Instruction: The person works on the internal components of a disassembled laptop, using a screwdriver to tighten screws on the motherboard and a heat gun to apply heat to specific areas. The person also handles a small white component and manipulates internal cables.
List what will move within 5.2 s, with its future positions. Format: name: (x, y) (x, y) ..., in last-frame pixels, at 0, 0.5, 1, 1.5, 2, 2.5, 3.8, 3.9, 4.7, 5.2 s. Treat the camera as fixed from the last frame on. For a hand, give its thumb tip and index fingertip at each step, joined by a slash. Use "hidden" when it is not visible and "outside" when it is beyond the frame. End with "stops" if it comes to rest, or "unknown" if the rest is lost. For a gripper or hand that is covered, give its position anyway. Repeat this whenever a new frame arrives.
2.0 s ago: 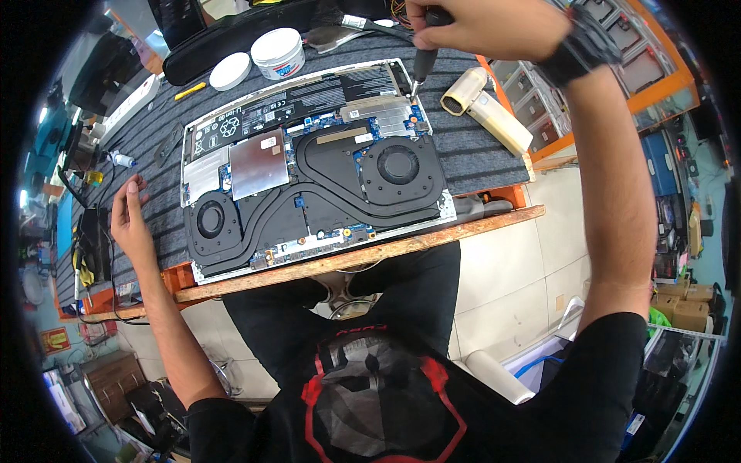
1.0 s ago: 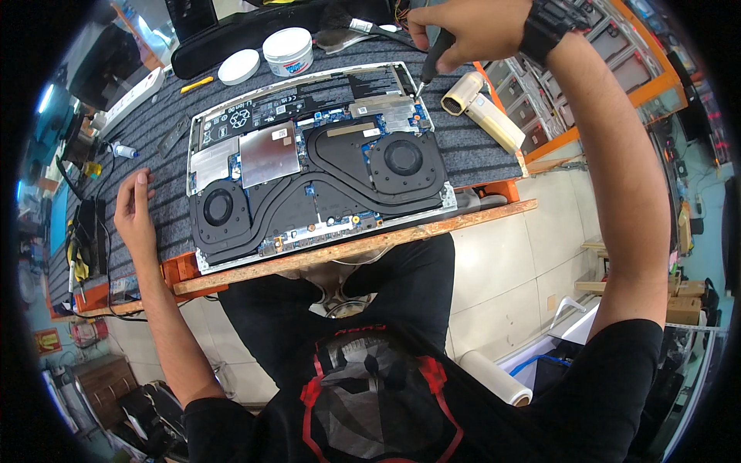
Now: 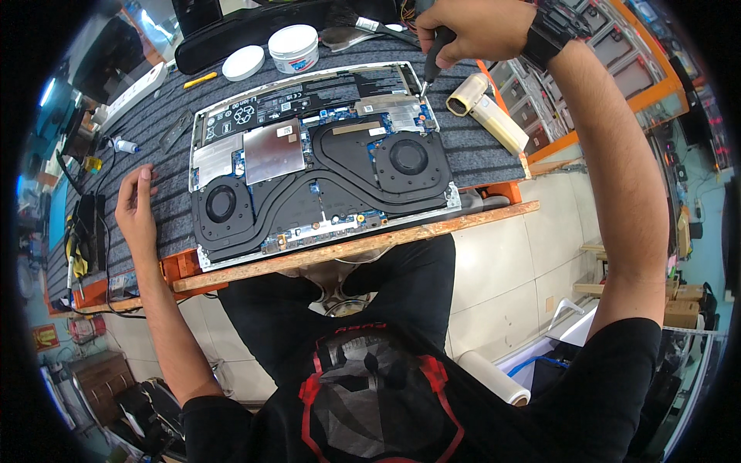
dark gray precision screwdriver: (435, 58) (371, 63) (365, 63) (353, 66) (355, 64) (357, 61) (448, 89) stops
right hand: (444, 63)/(436, 46) (390, 54)/(388, 41) (383, 56)/(381, 46) (370, 56)/(366, 45) (355, 59)/(376, 41) (364, 60)/(377, 39) (463, 84)/(450, 65) (461, 88)/(450, 69) (457, 95)/(443, 79) (449, 94)/(450, 74)

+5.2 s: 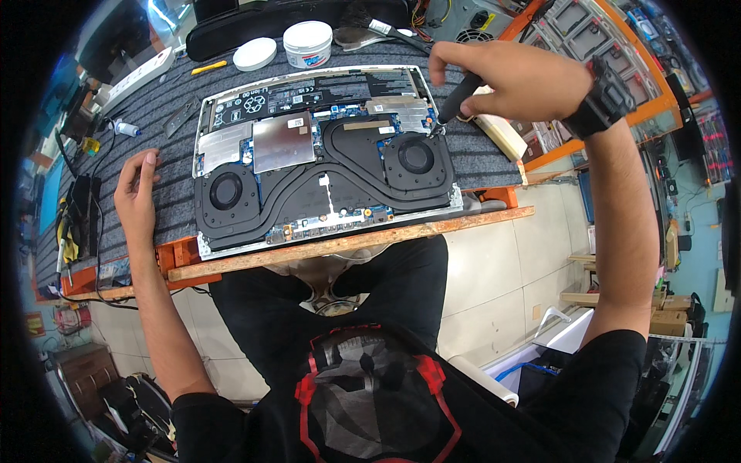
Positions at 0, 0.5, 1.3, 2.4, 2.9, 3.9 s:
dark gray precision screwdriver: (456, 100) (455, 100) (299, 80) (136, 188) stops
beige handheld air blower gun: (492, 125) (492, 125) (492, 125) (484, 115) (534, 99) (451, 47)
left hand: (148, 159)/(154, 153) (150, 158)/(157, 153) (177, 165)/(175, 125) (132, 186)/(120, 177) (189, 112)/(182, 88) (228, 98)/(235, 91)
right hand: (457, 100)/(458, 81) (460, 92)/(465, 80) (334, 70)/(323, 34) (484, 124)/(499, 106) (553, 98)/(520, 93) (469, 34)/(450, 55)

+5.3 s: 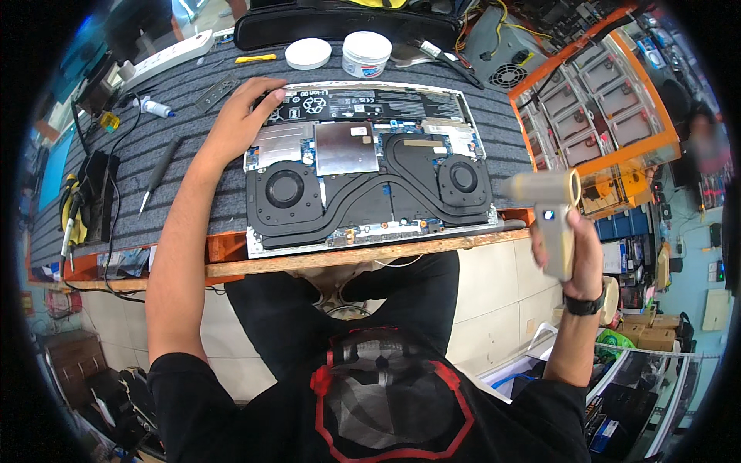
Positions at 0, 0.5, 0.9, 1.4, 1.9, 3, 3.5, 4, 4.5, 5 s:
beige handheld air blower gun: (552, 215) (547, 215) (529, 168) (521, 150) (426, 79) (535, 158) (414, 122) (544, 136) (473, 166) (548, 131)
right hand: (570, 217)/(534, 209) (563, 212)/(530, 202) (550, 151)/(519, 159) (549, 127)/(506, 137) (447, 67)/(411, 99) (554, 150)/(519, 156) (439, 86)/(412, 122) (565, 120)/(529, 130) (502, 148)/(448, 148) (570, 123)/(533, 130)

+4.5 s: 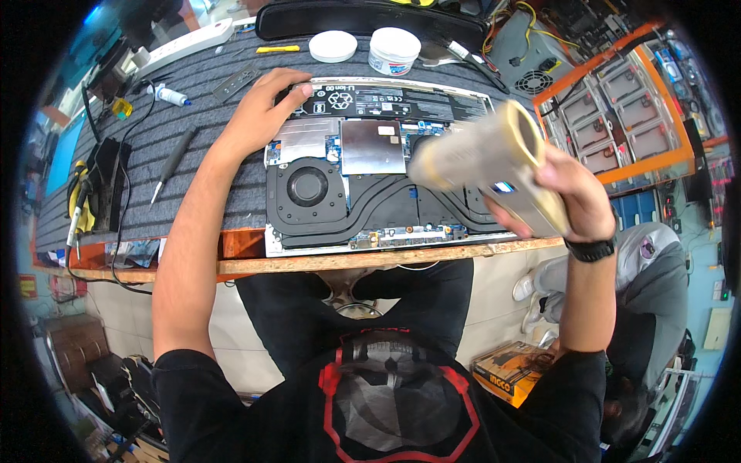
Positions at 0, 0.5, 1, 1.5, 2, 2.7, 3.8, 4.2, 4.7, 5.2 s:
beige handheld air blower gun: (507, 177) (576, 141) (522, 198) (540, 144) (579, 211) (465, 130) (488, 86) (602, 211) (612, 204) (560, 168)
left hand: (306, 91)/(305, 79) (293, 92)/(297, 83) (287, 92)/(292, 85) (291, 96)/(295, 86) (292, 96)/(297, 85) (286, 94)/(291, 84) (297, 92)/(298, 83) (304, 90)/(305, 80) (302, 88)/(303, 78) (297, 88)/(299, 80)
right hand: (539, 162)/(482, 156) (598, 138)/(560, 141) (544, 213)/(505, 209) (565, 148)/(525, 140) (591, 209)/(576, 212) (499, 136)/(454, 143) (504, 78)/(451, 86) (629, 214)/(587, 183) (634, 213)/(592, 191) (551, 173)/(561, 160)

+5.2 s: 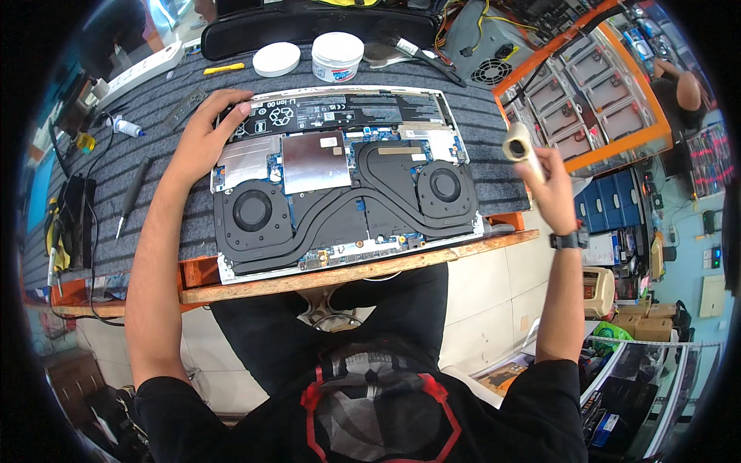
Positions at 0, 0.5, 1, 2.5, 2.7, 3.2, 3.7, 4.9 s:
beige handheld air blower gun: (526, 159) (493, 139) (490, 128) stops
left hand: (242, 107)/(245, 98) (246, 108)/(249, 98) (240, 103)/(249, 97) (230, 89)/(246, 94) (228, 92)/(246, 96) (228, 96)/(244, 97) (234, 96)/(247, 98) (239, 94)/(251, 97)
right hand: (517, 165)/(528, 150) (491, 141)/(501, 122) (368, 120)/(386, 126) (374, 130)/(378, 126) (373, 134)/(379, 127) (370, 134)/(367, 123) (367, 139)/(363, 130) (374, 130)/(366, 127)

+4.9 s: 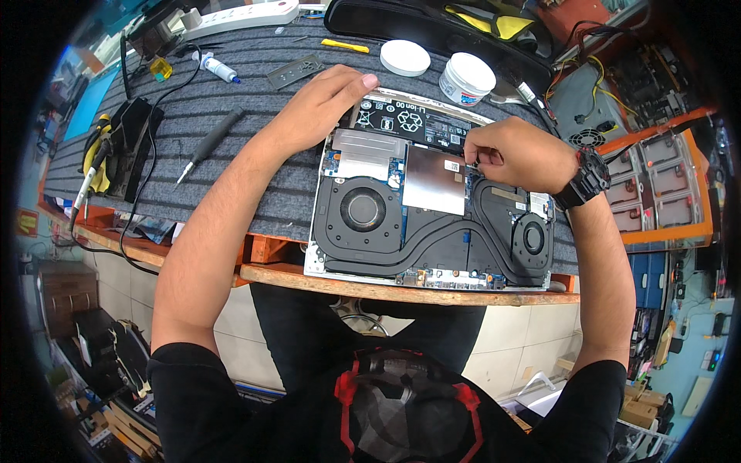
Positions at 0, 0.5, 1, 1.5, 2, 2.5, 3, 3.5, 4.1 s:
left hand: (367, 79)/(370, 85) (367, 79)/(372, 86) (364, 79)/(371, 86) (461, 154)/(461, 120) (455, 157)/(465, 120) stops

